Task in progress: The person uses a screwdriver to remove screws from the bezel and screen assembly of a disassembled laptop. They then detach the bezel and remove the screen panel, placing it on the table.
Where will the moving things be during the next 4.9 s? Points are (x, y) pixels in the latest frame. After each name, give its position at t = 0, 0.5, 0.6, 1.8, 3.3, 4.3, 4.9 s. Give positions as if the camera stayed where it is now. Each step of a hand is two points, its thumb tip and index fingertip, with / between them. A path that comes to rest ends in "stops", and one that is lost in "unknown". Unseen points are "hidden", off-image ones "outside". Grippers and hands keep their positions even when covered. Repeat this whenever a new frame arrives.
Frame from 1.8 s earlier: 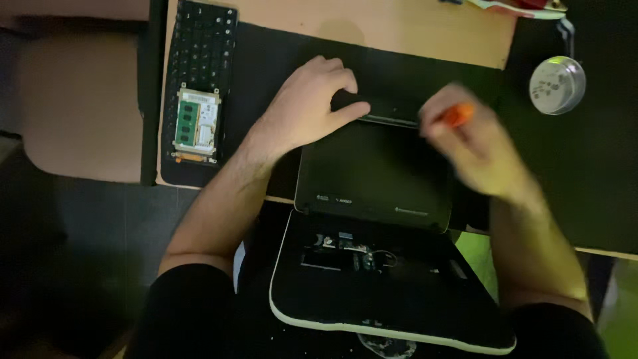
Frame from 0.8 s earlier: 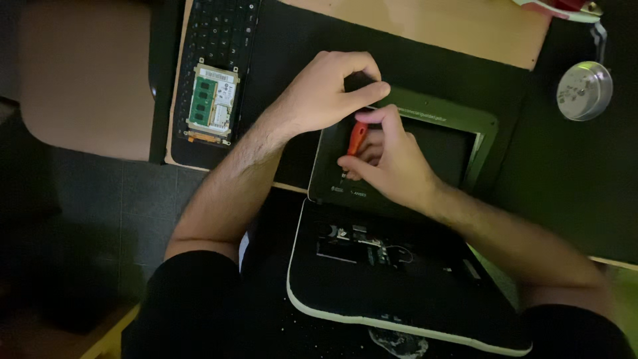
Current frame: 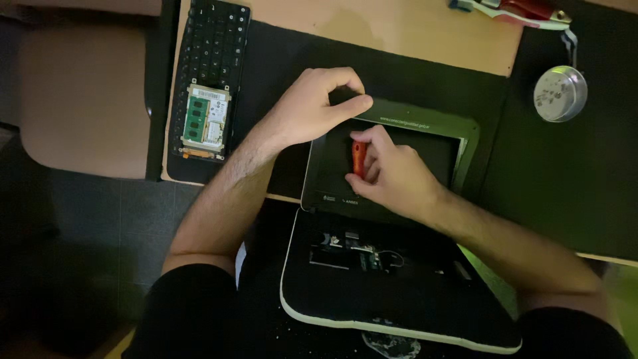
orange-handled screwdriver: (359, 162) (370, 164) (370, 163) (392, 167) (414, 171) (515, 147) (510, 150)
left hand: (369, 98)/(363, 102) (367, 101)/(365, 102) (368, 102)/(361, 100) (367, 102)/(359, 99) (366, 102)/(357, 105) (337, 116)/(334, 88) (305, 191)/(317, 144)
right hand: (349, 184)/(355, 141) (362, 180)/(366, 144) (360, 183)/(368, 145) (378, 185)/(394, 149) (403, 190)/(412, 149) (501, 157)/(525, 128) (449, 213)/(470, 188)

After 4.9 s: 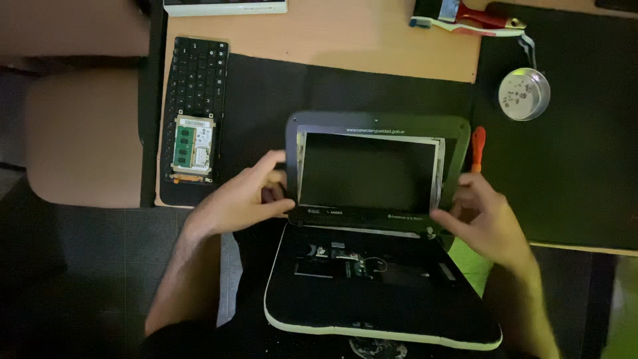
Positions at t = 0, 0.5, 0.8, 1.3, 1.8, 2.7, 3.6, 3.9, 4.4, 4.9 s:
black screen bezel: (373, 172) (374, 174) (383, 177) (407, 177) (379, 212) (366, 73) (338, 72) (302, 75) (227, 100) (191, 114)
red-handled paintbrush: (467, 14) (467, 14) (467, 14) (467, 14) (467, 14) (467, 14) (485, 19) stops
pink and white toothbrush: (467, 29) (467, 29) (467, 29) (467, 29) (467, 29) (467, 29) (520, 40) (486, 33) stops
small ribbon cable: (529, 50) (529, 50) (529, 50) (529, 50) (529, 50) (529, 50) (562, 63) (560, 56) stops
left hand: (291, 207)/(300, 162) (292, 215)/(290, 187) (290, 215)/(295, 186) (296, 198)/(301, 187) (293, 163)/(300, 172) (288, 128)/(287, 96) (277, 125)/(274, 101) (268, 165)/(251, 151) (188, 177)/(189, 175) (188, 188)/(187, 189)
right hand: (434, 218)/(452, 192) (435, 238)/(432, 210) (437, 242)/(438, 222) (444, 210)/(451, 197) (448, 184)/(458, 177) (449, 126)/(451, 103) (441, 47)/(447, 13) (387, 81)/(396, 34) (318, 76)/(317, 44) (278, 110)/(277, 61)

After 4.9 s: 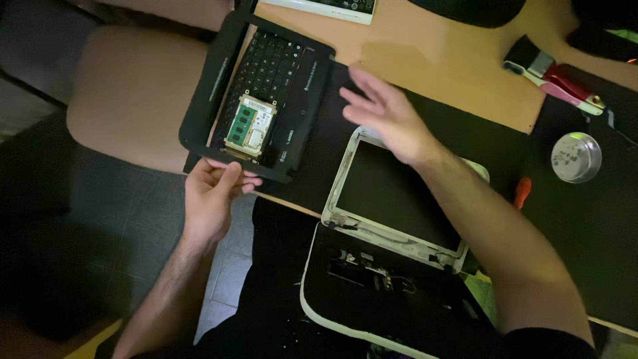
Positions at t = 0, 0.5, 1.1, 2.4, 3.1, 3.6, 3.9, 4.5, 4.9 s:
orange-handled screwdriver: (521, 195) (521, 195) (521, 195) (521, 195) (521, 195) (521, 195) (534, 185) (518, 213) (515, 215)
black screen bezel: (259, 97) (270, 103) stops
left hand: (236, 165)/(235, 166) (243, 172)/(249, 191) (281, 187)/(284, 176) (290, 155)/(245, 91) (356, 182)/(360, 156) (339, 180)/(345, 165) (343, 176)/(349, 166) (347, 191)/(347, 171) (345, 186)/(352, 163)
right hand: (347, 113)/(355, 67) (327, 172)/(316, 138) (317, 181)/(307, 148) (381, 198)/(375, 166) (491, 217)/(496, 203) (512, 205)/(543, 197) (529, 200)/(543, 181) (510, 220)/(493, 210) (507, 225)/(497, 217)

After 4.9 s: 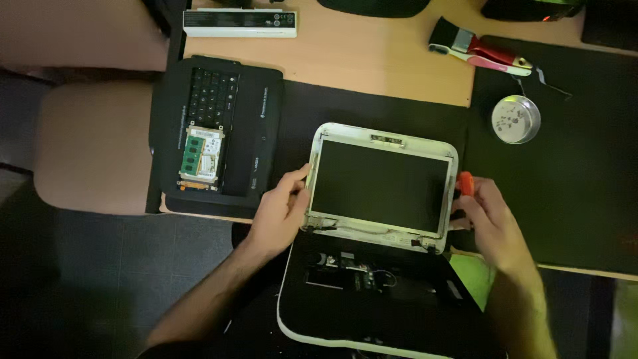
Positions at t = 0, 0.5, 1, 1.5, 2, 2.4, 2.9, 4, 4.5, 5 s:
orange-handled screwdriver: (466, 185) (439, 157) (328, 117) (326, 124) (323, 127) (329, 125) (328, 130) (328, 122) (330, 122) (333, 115)
left hand: (303, 192)/(307, 168) (315, 174)/(315, 163) (313, 168)/(318, 163) (317, 169)/(319, 165) (318, 169)/(320, 167) (317, 169)/(319, 167) (319, 169)/(318, 167) (319, 167)/(320, 164) (322, 172)/(324, 159) (324, 174)/(324, 159)
right hand: (462, 196)/(454, 190) (431, 172)/(434, 159) (325, 132)/(326, 91) (322, 131)/(320, 104) (328, 119)/(315, 117) (323, 125)/(325, 114) (330, 120)/(329, 114) (336, 105)/(318, 106) (328, 120)/(329, 117) (326, 117)/(324, 110)

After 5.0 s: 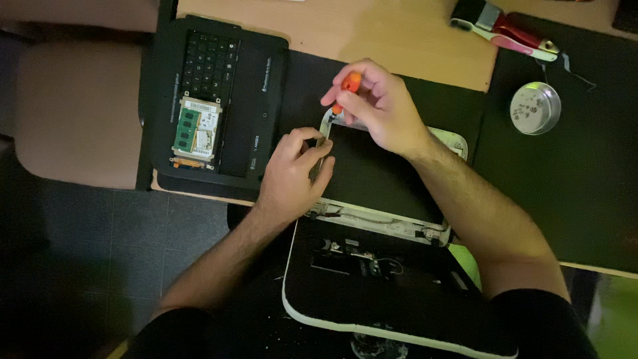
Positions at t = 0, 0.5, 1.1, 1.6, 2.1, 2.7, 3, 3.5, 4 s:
orange-handled screwdriver: (346, 94) (383, 98) (416, 114) (414, 113) (376, 113) (372, 113) (410, 107) (602, 97) (617, 107)
left hand: (331, 158)/(331, 142) (323, 137)/(326, 140) (329, 120)/(325, 120) (328, 125)/(328, 115) (318, 125)/(322, 113) (321, 130)/(326, 112) (336, 137)/(331, 116) (348, 146)/(335, 121) (350, 148)/(338, 122)
right hand: (337, 95)/(336, 87) (371, 100)/(377, 88) (400, 130)/(405, 110) (393, 127)/(396, 113) (365, 123)/(362, 111) (361, 122)/(356, 110) (395, 113)/(385, 107) (567, 98)/(588, 91) (588, 103)/(585, 105)

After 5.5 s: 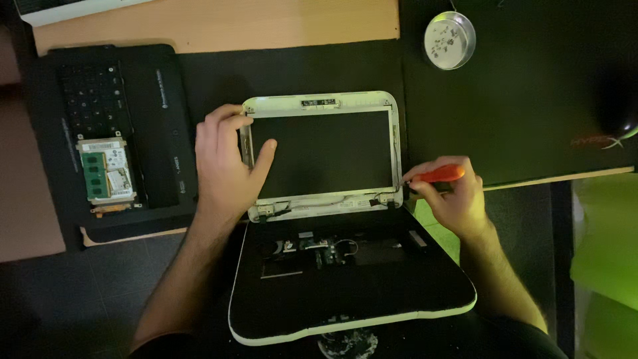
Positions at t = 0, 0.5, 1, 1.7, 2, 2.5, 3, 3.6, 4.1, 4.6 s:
orange-handled screwdriver: (437, 176) (433, 186) (425, 190) (431, 186) (430, 186) (431, 183) (434, 182) (441, 172) (487, 71) (526, 36)
right hand: (399, 180)/(427, 165) (404, 187)/(420, 178) (430, 191)/(431, 183) (459, 184)/(432, 187) (447, 191)/(435, 185) (458, 178)/(429, 177) (435, 191)/(441, 172) (435, 180)/(435, 162) (455, 74)/(489, 57) (504, 29)/(512, 27)

